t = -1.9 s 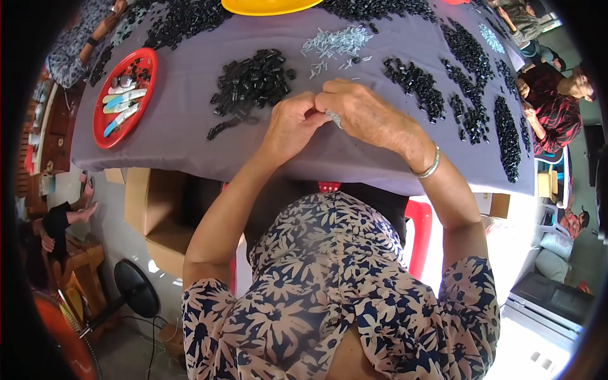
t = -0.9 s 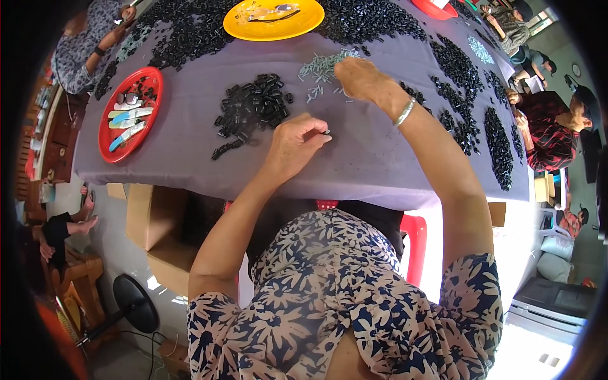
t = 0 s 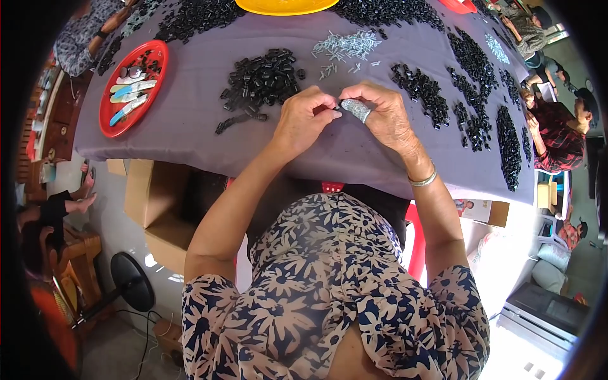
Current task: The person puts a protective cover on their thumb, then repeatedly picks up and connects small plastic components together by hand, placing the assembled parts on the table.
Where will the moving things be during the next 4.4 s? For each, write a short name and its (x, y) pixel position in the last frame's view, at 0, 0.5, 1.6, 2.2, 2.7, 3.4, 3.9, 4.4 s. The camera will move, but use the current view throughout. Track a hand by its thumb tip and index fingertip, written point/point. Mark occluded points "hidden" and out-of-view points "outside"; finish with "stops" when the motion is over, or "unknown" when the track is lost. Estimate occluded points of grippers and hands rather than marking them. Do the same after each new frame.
left hand: (336, 115)/(332, 107) (336, 115)/(332, 107) (335, 118)/(331, 88) (334, 113)/(334, 84) (322, 111)/(323, 99) (308, 99)/(308, 91) (312, 100)/(314, 93) (322, 104)/(323, 94)
right hand: (346, 106)/(342, 97) (347, 108)/(340, 99) (341, 112)/(339, 107) (333, 107)/(333, 106) (348, 105)/(344, 100) (414, 95)/(409, 84) (393, 97)/(393, 90) (372, 98)/(374, 90)

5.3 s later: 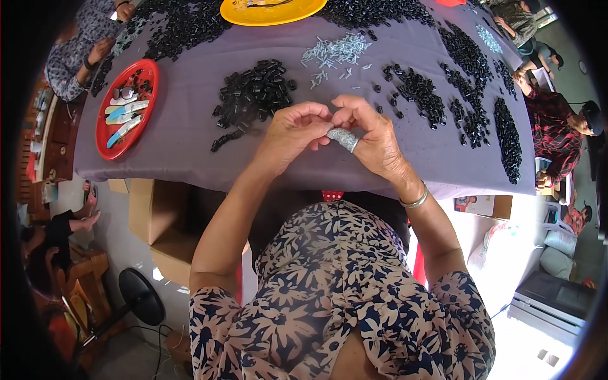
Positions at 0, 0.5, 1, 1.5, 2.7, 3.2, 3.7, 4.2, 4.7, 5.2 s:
small black plastic piece: hidden hidden (334, 127) (325, 124) (322, 112) (319, 113) (323, 113) stops
left hand: (329, 123)/(332, 118) (331, 123)/(335, 123) (334, 141)/(336, 121) (320, 126)/(325, 116) (323, 120)/(319, 112) (319, 118)/(315, 111) (322, 118)/(320, 109) stops
right hand: (332, 133)/(334, 107) (334, 129)/(333, 126) (336, 132)/(338, 131) (359, 86)/(357, 80) (326, 112)/(327, 106) (366, 97)/(361, 88) (408, 102)/(401, 99) (377, 88)/(377, 79) (372, 97)/(371, 90) (331, 108)/(327, 98)

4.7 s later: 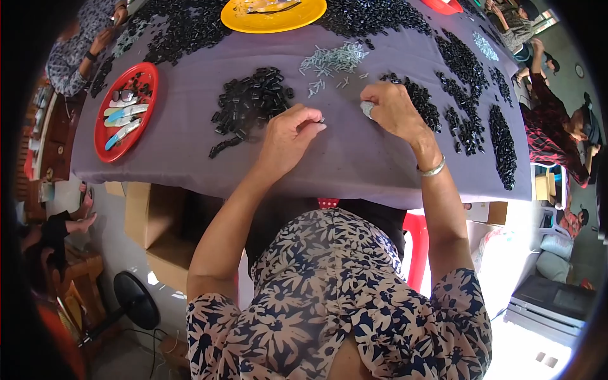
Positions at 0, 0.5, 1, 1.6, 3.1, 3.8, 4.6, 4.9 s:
left hand: (320, 128)/(318, 121) (321, 127)/(316, 119) (320, 126)/(315, 118) (321, 140)/(317, 110) (286, 115)/(288, 104) (324, 136)/(328, 124) (332, 149)/(341, 137) (320, 127)/(322, 121)
right hand: (368, 105)/(368, 98) (328, 116)/(324, 106) (326, 120)/(323, 114) (324, 137)/(326, 133) (403, 100)/(397, 94) (375, 125)/(373, 118) (342, 133)/(335, 132) (334, 116)/(326, 114)

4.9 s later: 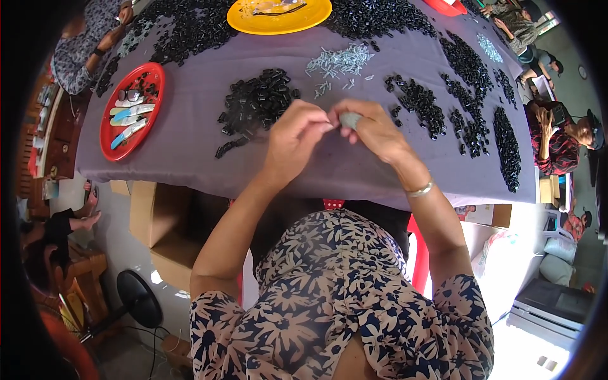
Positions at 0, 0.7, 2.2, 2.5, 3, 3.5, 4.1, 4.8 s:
small black plastic piece: (332, 124) (311, 109) (327, 126) (320, 124) (326, 127) stops
small black plastic piece: hidden hidden (399, 122) (399, 122) (399, 122) (372, 122) (334, 123) (333, 125)
left hand: (327, 128)/(329, 121) (311, 111)/(312, 102) (328, 132)/(325, 126) (324, 127)/(324, 121) (324, 132)/(324, 128) stops
right hand: (341, 117)/(333, 115) (386, 92)/(384, 82) (329, 122)/(329, 118) (324, 122)/(322, 118) (416, 120)/(415, 112) (394, 124)/(396, 118) (343, 124)/(338, 113) (353, 124)/(337, 116)

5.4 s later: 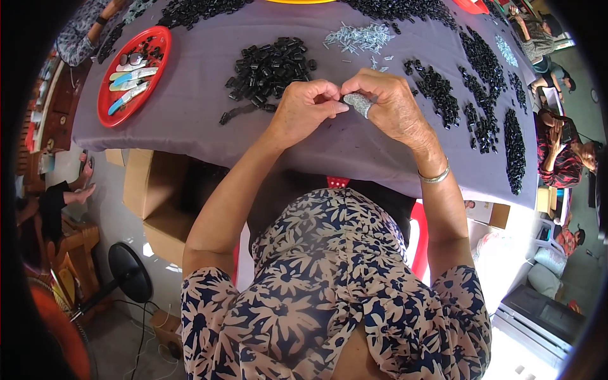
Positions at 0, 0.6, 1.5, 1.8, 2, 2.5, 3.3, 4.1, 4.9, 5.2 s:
small black plastic piece: hidden (411, 94) (411, 94) (411, 94) (411, 94) (411, 94) hidden (341, 102) stops
left hand: (343, 108)/(339, 104) (347, 122)/(344, 114) (344, 125)/(344, 114) (338, 124)/(336, 114) (336, 123)/(336, 115) (292, 82)/(293, 67) (355, 125)/(355, 104) (342, 107)/(339, 101) stops
right hand: (368, 99)/(345, 91) (345, 119)/(350, 114) (338, 116)/(343, 119) (333, 117)/(346, 121) (341, 117)/(345, 119) (429, 98)/(424, 88) (361, 116)/(356, 108) (346, 65)/(343, 62) (344, 91)/(344, 91) (343, 89)/(344, 88)

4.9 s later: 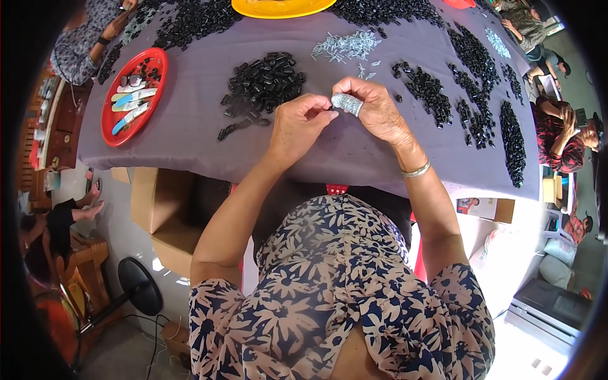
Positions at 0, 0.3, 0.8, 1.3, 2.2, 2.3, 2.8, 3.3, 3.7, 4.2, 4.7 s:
small black plastic piece: (398, 98) (398, 98) (398, 98) (398, 96) (397, 93) (373, 96) (343, 105) hidden hidden hidden hidden
left hand: (332, 115)/(328, 107) (333, 114)/(328, 107) (331, 111)/(330, 108) (331, 114)/(327, 110) (333, 115)/(337, 107) (334, 115)/(336, 107) (335, 115)/(336, 108) (338, 118)/(337, 104) (341, 131)/(341, 104) (342, 137)/(340, 103) (342, 133)/(346, 104)
right hand: (334, 100)/(335, 100) (333, 98)/(334, 96) (333, 100)/(333, 96) (390, 95)/(385, 86) (397, 100)/(395, 91) (381, 101)/(377, 93) (349, 108)/(347, 97) (361, 108)/(341, 101) (346, 127)/(342, 121) (342, 126)/(345, 121) (345, 127)/(335, 120)

